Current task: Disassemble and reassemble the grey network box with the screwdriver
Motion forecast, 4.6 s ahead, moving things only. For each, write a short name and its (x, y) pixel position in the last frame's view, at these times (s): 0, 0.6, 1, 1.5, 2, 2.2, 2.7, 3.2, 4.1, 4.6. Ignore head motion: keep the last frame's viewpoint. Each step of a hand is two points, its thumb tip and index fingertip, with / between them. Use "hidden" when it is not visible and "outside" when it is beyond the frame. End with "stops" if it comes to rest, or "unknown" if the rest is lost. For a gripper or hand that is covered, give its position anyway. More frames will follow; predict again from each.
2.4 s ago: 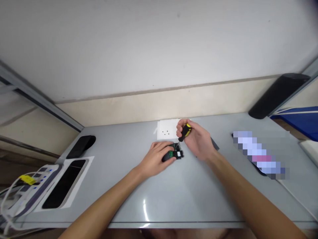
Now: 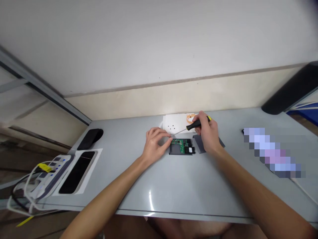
black and yellow screwdriver: (193, 125) (193, 125) (191, 124) (189, 126) (187, 128) (186, 128) (180, 129) (180, 123) (182, 122) (184, 124)
left hand: (170, 137)/(171, 138) (170, 138)/(172, 138) (171, 140)/(174, 138) (167, 140)/(173, 140) (166, 142)/(174, 142) stops
right hand: (199, 108)/(194, 123) (198, 109)/(195, 123) (197, 111)/(193, 118) (190, 116)/(190, 122) (187, 117)/(188, 123) (185, 120)/(187, 124) (176, 123)/(176, 128) (177, 111)/(177, 118) (174, 113)/(180, 118) (176, 111)/(182, 120)

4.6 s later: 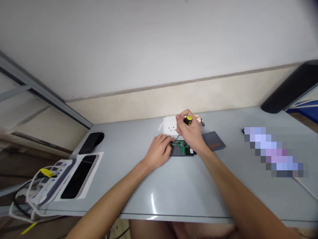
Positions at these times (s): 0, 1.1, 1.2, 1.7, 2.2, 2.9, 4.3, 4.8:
right hand: (176, 113)/(182, 121) (177, 114)/(182, 121) (177, 113)/(186, 121) (177, 113)/(184, 122) (180, 112)/(177, 121) (183, 111)/(182, 121) (182, 111)/(182, 118) (179, 112)/(179, 117)

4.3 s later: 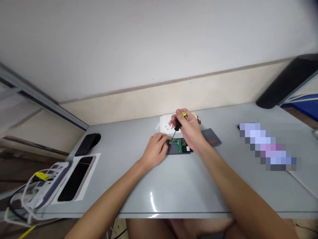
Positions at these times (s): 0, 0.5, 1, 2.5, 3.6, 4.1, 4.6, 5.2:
black and yellow screwdriver: (178, 125) (177, 124) (176, 123) (179, 124) (218, 142) (202, 146) (196, 141) (194, 121)
grey network box cover: (209, 138) (209, 138) (209, 138) (209, 138) (204, 142) (189, 147) (182, 148) (180, 146)
left hand: (164, 143)/(171, 141) (164, 143)/(172, 141) (164, 142)/(172, 141) (164, 143)/(172, 141) (171, 157)/(173, 140) (175, 158)/(174, 139) (177, 163)/(177, 141) (174, 152)/(175, 145)
right hand: (176, 108)/(177, 115) (174, 110)/(174, 115) (171, 112)/(171, 117) (178, 106)/(176, 113) (214, 147)/(200, 138) (197, 154)/(188, 145) (185, 141)/(183, 143) (198, 109)/(195, 121)

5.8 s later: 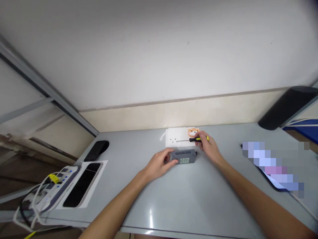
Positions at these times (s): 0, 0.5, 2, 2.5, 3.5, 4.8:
black and yellow screwdriver: (195, 139) (197, 144) (194, 138) (205, 141) (206, 141) (198, 136)
grey network box cover: (183, 153) (183, 151) (180, 149) (180, 149) (183, 151) (185, 160)
left hand: (177, 160)/(176, 154) (177, 157)/(175, 152) (170, 152)/(171, 154) (166, 154)/(170, 154) (175, 156)/(182, 153) (181, 153)/(181, 152)
right hand: (197, 130)/(195, 139) (206, 127)/(199, 139) (198, 129)/(194, 137) (209, 130)/(209, 137) (210, 130)/(210, 138) (200, 127)/(200, 134)

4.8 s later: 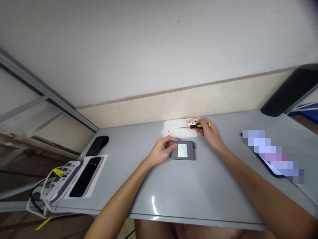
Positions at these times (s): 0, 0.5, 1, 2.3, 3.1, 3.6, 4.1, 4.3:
black and yellow screwdriver: (195, 126) (187, 132) (197, 125) (194, 131) (192, 132) (194, 132) (183, 130) (183, 130)
network box base with green circuit board: (182, 151) (183, 153) (185, 146) (181, 144) (181, 144) (181, 144) (179, 144) (176, 143)
grey network box cover: (182, 151) (183, 153) (186, 149) (181, 144) (181, 144) (181, 144) (179, 144) (176, 143)
tiny black screw: (170, 133) (170, 134) (177, 127) (171, 138) (171, 139) hidden hidden hidden
left hand: (178, 144)/(179, 143) (180, 168)/(187, 146) (180, 147)/(182, 146) (168, 136)/(172, 138) (167, 136)/(170, 139) (166, 139)/(172, 143) (164, 141)/(169, 144) (163, 140)/(168, 142)
right hand: (197, 116)/(197, 125) (188, 125)/(187, 132) (206, 113)/(202, 123) (198, 121)/(199, 128) (197, 123)/(197, 128) (198, 122)/(197, 128) (184, 129)/(184, 130) (184, 129)/(184, 130)

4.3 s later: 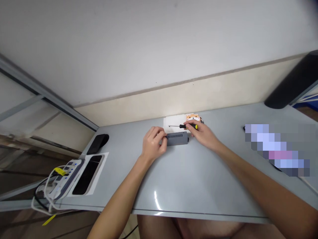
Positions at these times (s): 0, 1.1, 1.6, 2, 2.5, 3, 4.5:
black and yellow screwdriver: (184, 126) (202, 123) (202, 124) (202, 125) (207, 122) (208, 121) (211, 119)
network box base with green circuit board: (176, 139) (177, 141) (177, 141) (177, 141) (178, 141) (181, 141) (183, 142)
grey network box cover: (176, 139) (177, 141) (177, 141) (177, 141) (178, 141) (181, 141) (183, 142)
tiny black screw: (169, 126) (181, 133) hidden hidden hidden hidden hidden
left hand: (163, 136)/(168, 138) (174, 144)/(181, 136) (174, 144)/(180, 134) (174, 144)/(182, 135) (174, 143)/(183, 136) (177, 145)/(187, 137) (178, 145)/(188, 139)
right hand: (184, 124)/(184, 126) (207, 113)/(206, 119) (205, 113)/(205, 120) (204, 114)/(205, 121) (209, 112)/(210, 118) (212, 110)/(214, 115) (216, 108)/(217, 114)

